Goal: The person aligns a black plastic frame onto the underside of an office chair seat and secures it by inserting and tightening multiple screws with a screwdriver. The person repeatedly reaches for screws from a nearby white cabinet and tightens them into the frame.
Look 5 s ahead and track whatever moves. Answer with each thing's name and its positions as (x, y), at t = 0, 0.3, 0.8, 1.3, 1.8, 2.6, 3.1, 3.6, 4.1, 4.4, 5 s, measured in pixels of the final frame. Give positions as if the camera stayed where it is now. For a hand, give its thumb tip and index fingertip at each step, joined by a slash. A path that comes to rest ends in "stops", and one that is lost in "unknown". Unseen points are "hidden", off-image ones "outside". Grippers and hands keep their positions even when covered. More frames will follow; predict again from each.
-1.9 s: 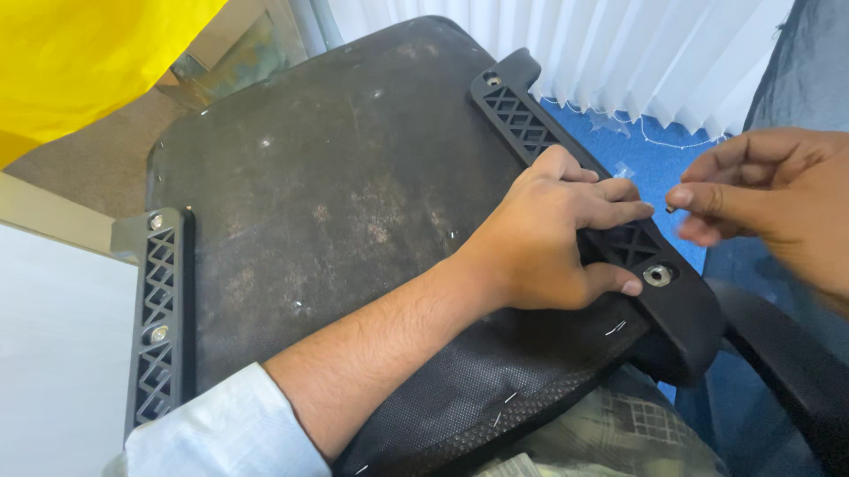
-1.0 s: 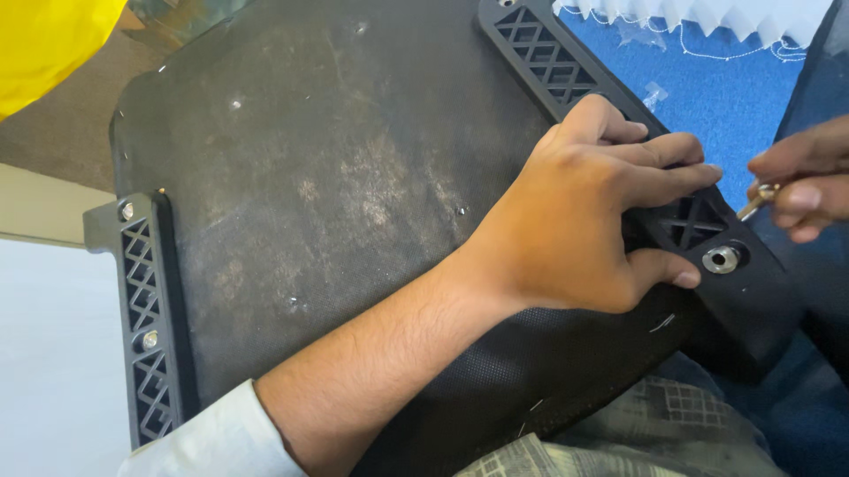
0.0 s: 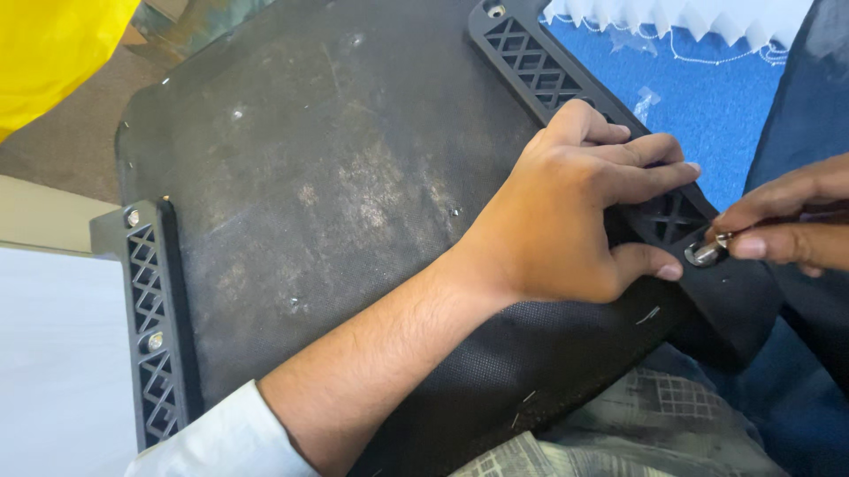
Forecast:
short silver screw: (711, 248) (700, 246) (695, 247) (707, 276) stops
left hand: (668, 288)/(698, 176) (670, 290)/(704, 183) (687, 270)/(686, 177) (676, 276)/(674, 191) (638, 218)/(648, 145) (608, 180)/(608, 129) (620, 177)/(621, 133) (632, 177)/(630, 140) (633, 173)/(629, 139) (645, 175)/(638, 141) (681, 243)/(699, 219)
right hand: (743, 244)/(739, 226) (729, 253)/(715, 228) (706, 236)/(735, 182) (663, 127)/(666, 127) (193, 266)/(223, 239) outside outside outside outside outside unknown

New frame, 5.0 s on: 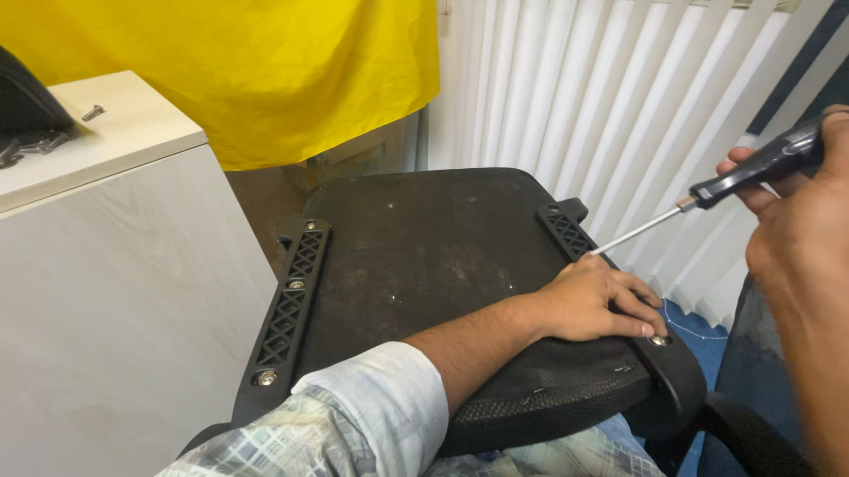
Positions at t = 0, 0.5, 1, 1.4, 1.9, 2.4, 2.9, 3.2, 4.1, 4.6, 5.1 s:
black-handled flathead screwdriver: (716, 189) (760, 253) (741, 253) (722, 251) (712, 253) (709, 247) (702, 244) (709, 240) (712, 247) (719, 246) (721, 244)
right hand: (836, 139)/(804, 141) outside/(797, 193) (837, 189)/(792, 155) (817, 163)/(764, 151) (791, 160)/(745, 151) (732, 151)/(762, 123) (737, 148)/(728, 129) (716, 151)/(711, 131) (734, 171)/(731, 136) (735, 157)/(746, 109) (749, 145)/(728, 122)

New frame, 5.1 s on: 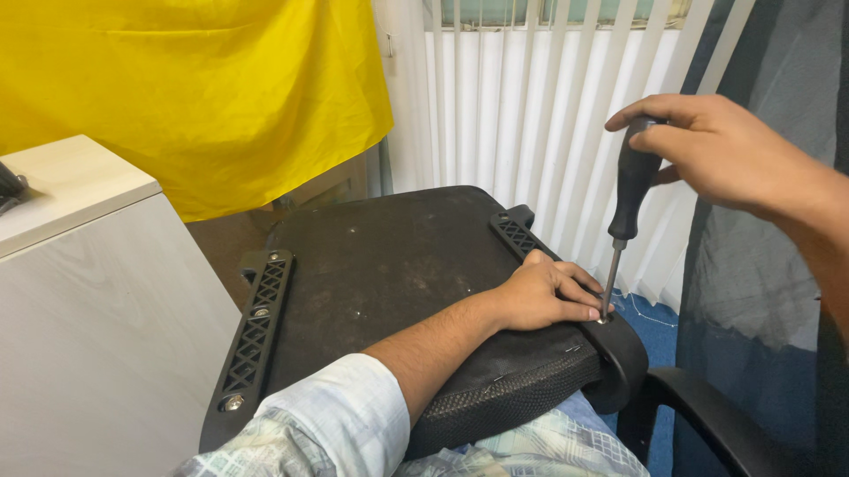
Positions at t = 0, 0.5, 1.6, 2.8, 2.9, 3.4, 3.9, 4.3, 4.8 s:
black-handled flathead screwdriver: (625, 221) (625, 223) (620, 230) (635, 228) (632, 228) (614, 236) (632, 224) stops
right hand: (625, 133)/(611, 117) (625, 145)/(620, 133) (603, 151)/(617, 145) (632, 164)/(654, 155) (629, 158)/(656, 155) (601, 188)/(591, 157) (625, 165)/(637, 137) (636, 167)/(621, 123) (634, 171)/(610, 125)

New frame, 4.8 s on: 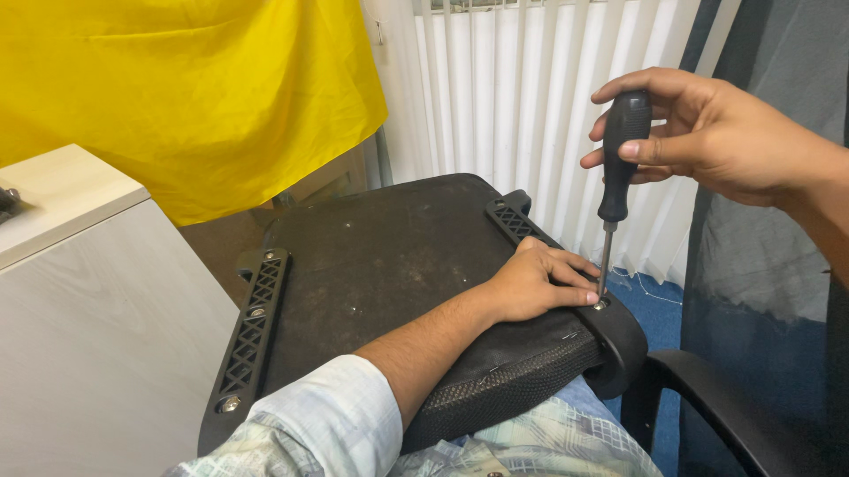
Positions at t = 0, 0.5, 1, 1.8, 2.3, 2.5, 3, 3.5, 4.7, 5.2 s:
black-handled flathead screwdriver: (614, 203) (605, 209) (607, 208) (609, 214) (599, 215) (595, 214) (602, 219) (585, 216) (595, 218) (597, 216)
right hand: (620, 151)/(595, 104) (608, 161)/(581, 119) (610, 161)/(607, 109) (585, 102)/(599, 135) (585, 102)/(574, 134) (568, 110)/(571, 145) (595, 111)/(598, 150) (575, 97)/(565, 152) (597, 97)/(585, 154) (594, 97)/(585, 155)

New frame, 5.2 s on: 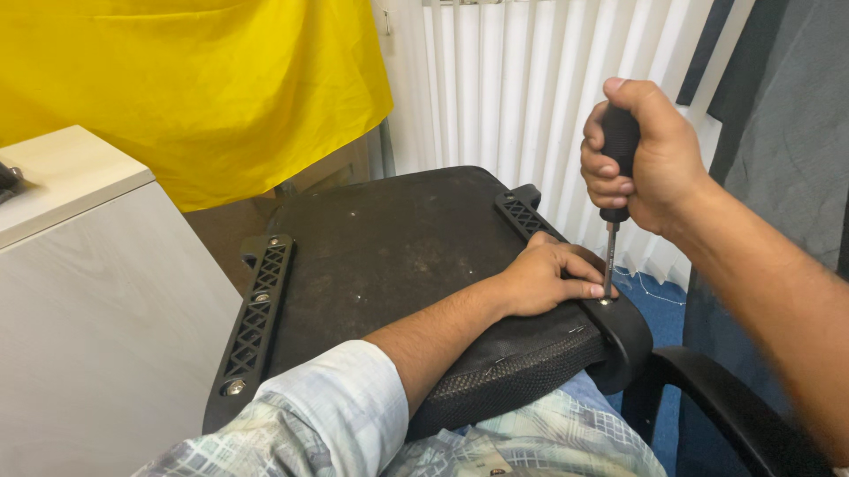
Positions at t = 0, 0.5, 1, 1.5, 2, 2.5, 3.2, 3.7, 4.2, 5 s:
black-handled flathead screwdriver: (616, 207) (623, 207) (626, 207) (613, 208) (615, 206) (613, 206) (593, 211) (601, 207) (611, 207) (620, 212)
right hand: (617, 83)/(605, 144) (638, 82)/(621, 143) (648, 78)/(623, 136) (631, 74)/(597, 141) (620, 86)/(605, 139) (642, 70)/(604, 128) (582, 97)/(568, 143) (581, 87)/(569, 137) (609, 85)/(595, 137) (617, 81)/(611, 135)

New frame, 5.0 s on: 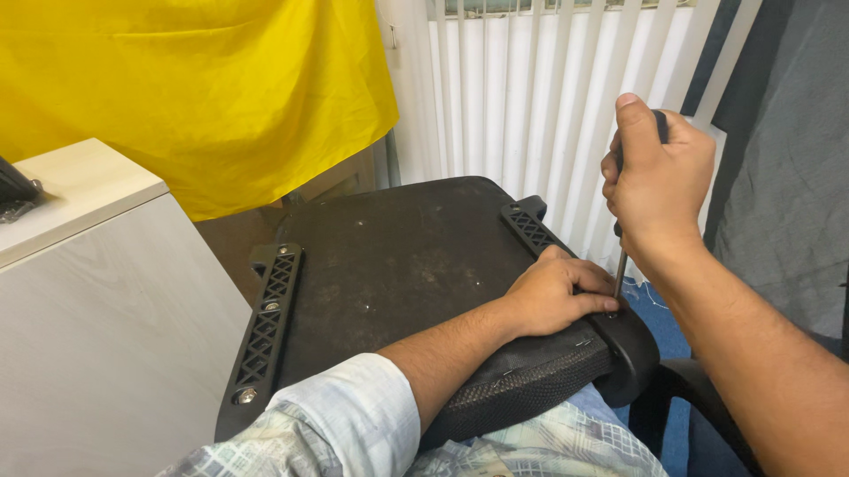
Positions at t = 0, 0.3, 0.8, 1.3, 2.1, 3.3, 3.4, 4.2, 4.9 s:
black-handled flathead screwdriver: (627, 221) (628, 218) (627, 218) (634, 212) (561, 250) (304, 284) (278, 282) stops
left hand: (614, 308)/(616, 302) (611, 308)/(614, 303) (615, 310)/(617, 306) (609, 317)/(612, 300) (484, 245)/(488, 240) (128, 225)/(126, 233) (124, 233)/(123, 237) (13, 213)/outside (12, 211)/(6, 209)
right hand: (626, 96)/(620, 147) (653, 86)/(618, 149) (641, 96)/(619, 145) (657, 76)/(629, 131) (484, 217)/(503, 226) (237, 254)/(229, 254) (207, 255)/(204, 250) (197, 258)/(193, 256) (203, 258)/(199, 257)

